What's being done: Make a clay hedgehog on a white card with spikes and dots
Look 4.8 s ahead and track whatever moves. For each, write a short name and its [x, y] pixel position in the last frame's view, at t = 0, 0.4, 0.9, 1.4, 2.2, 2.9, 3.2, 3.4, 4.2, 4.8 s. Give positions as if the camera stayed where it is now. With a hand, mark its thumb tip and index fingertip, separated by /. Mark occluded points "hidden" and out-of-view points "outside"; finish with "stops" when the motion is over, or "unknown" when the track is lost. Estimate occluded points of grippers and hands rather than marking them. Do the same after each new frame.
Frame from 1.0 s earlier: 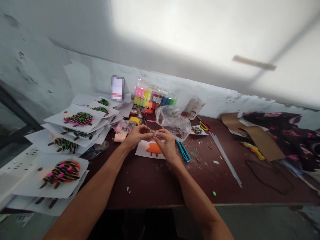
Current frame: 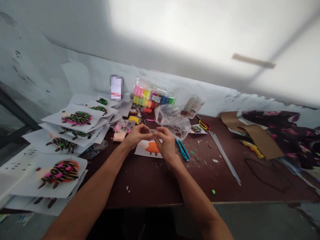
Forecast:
small clear bag of brown clay: [150, 134] [150, 134] [145, 132] [142, 131] hidden hidden hidden hidden hidden hidden
left hand: [155, 135]/[149, 132] [155, 136]/[149, 133] [144, 131]/[148, 127] [141, 131]/[141, 133] [138, 139]/[140, 140] stops
right hand: [154, 135]/[152, 136] [154, 137]/[152, 137] [161, 133]/[156, 133] [149, 137]/[152, 146] [147, 141]/[144, 141] [144, 144]/[142, 145] [145, 144]/[142, 144] [144, 143]/[142, 145] [141, 144]/[139, 145] [141, 145]/[139, 145]

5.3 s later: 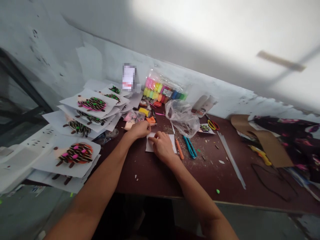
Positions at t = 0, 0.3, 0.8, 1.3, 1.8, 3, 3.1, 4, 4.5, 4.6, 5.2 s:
small clear bag of brown clay: hidden hidden hidden hidden [149, 120] [166, 123] [167, 122] [163, 122] [156, 129] stops
small bag of pink clay: [130, 117] [130, 117] [130, 117] [130, 117] [130, 117] [130, 117] [130, 117] [143, 111] [150, 122] [150, 123] [144, 133]
left hand: [147, 131]/[149, 133] [147, 132]/[149, 133] [147, 132]/[149, 133] [147, 131]/[149, 133] [149, 120]/[151, 118] [154, 120]/[155, 119] [154, 125]/[157, 126] [143, 115]/[143, 107] [147, 124]/[155, 122] [145, 120]/[151, 116] [137, 115]/[140, 113]
right hand: [152, 141]/[148, 140] [155, 140]/[148, 137] [155, 140]/[149, 136] [160, 139]/[151, 133] [165, 132]/[160, 131] [170, 126]/[169, 132] [172, 125]/[169, 132] [167, 129]/[165, 128] [161, 133]/[157, 131] [158, 134]/[155, 130] [157, 134]/[156, 133]

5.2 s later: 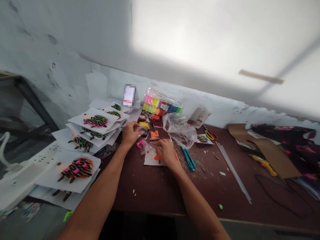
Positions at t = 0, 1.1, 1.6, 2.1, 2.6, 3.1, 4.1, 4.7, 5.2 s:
small clear bag of brown clay: [152, 141] [149, 137] [145, 137] hidden hidden hidden hidden hidden hidden
small bag of black clay: [142, 129] [146, 126] [143, 121] [148, 127] [153, 133] stops
left hand: [136, 128]/[139, 126] [140, 126]/[144, 126] [139, 122]/[139, 117] [149, 126]/[146, 125] [154, 131]/[152, 128] [157, 132]/[153, 130] [158, 136]/[155, 131] stops
right hand: [155, 146]/[154, 145] [154, 143]/[151, 136] [144, 156]/[138, 156] [142, 157]/[137, 157] [160, 138]/[158, 139] [162, 137]/[161, 143] [162, 140]/[160, 140] [159, 141]/[157, 140] [158, 143]/[156, 142]

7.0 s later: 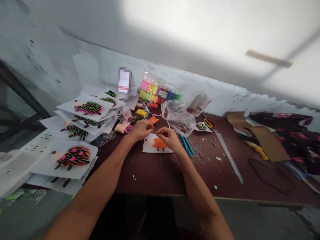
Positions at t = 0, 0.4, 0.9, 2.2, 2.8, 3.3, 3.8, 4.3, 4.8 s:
right hand: [157, 134]/[156, 135] [159, 136]/[155, 136] [157, 138]/[158, 140] [156, 141]/[153, 142] [155, 142]/[152, 143] [160, 141]/[153, 139] [159, 143]/[152, 144] [160, 142]/[153, 143] [163, 140]/[155, 136]

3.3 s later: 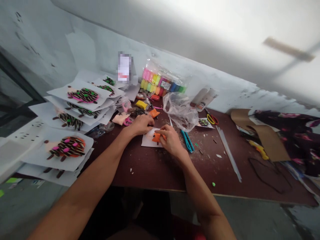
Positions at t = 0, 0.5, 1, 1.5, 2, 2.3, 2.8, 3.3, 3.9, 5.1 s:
left hand: [150, 127]/[153, 126] [150, 127]/[153, 126] [150, 127]/[153, 126] [150, 127]/[153, 126] [149, 121]/[154, 121] [149, 126]/[153, 127] [148, 123]/[152, 125] [143, 116]/[149, 113] [133, 116]/[139, 108] [162, 117]/[160, 120]
right hand: [160, 135]/[153, 133] [159, 137]/[152, 138] [160, 137]/[153, 137] [163, 135]/[155, 130] [174, 130]/[169, 125] [172, 132]/[167, 127] [168, 132]/[161, 128] [168, 130]/[161, 125] [166, 129]/[160, 126] [167, 123]/[165, 129]

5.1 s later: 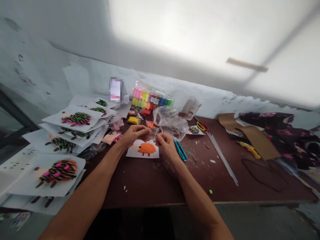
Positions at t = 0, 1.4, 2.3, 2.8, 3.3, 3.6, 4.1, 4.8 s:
small clear bag of white clay: [153, 133] [152, 135] [151, 137] [151, 137] [142, 126] [131, 125] [126, 124] [126, 128]
left hand: [151, 130]/[150, 132] [154, 137]/[149, 134] [155, 140]/[150, 138] [155, 140]/[149, 138] [144, 128]/[142, 125] [132, 126]/[134, 122] [129, 125]/[131, 117] [156, 130]/[156, 135]
right hand: [156, 135]/[156, 140] [153, 139]/[151, 137] [154, 140]/[153, 142] [153, 140]/[151, 142] [159, 135]/[157, 134] [159, 138]/[157, 138] [155, 137]/[154, 139] [157, 136]/[153, 133]

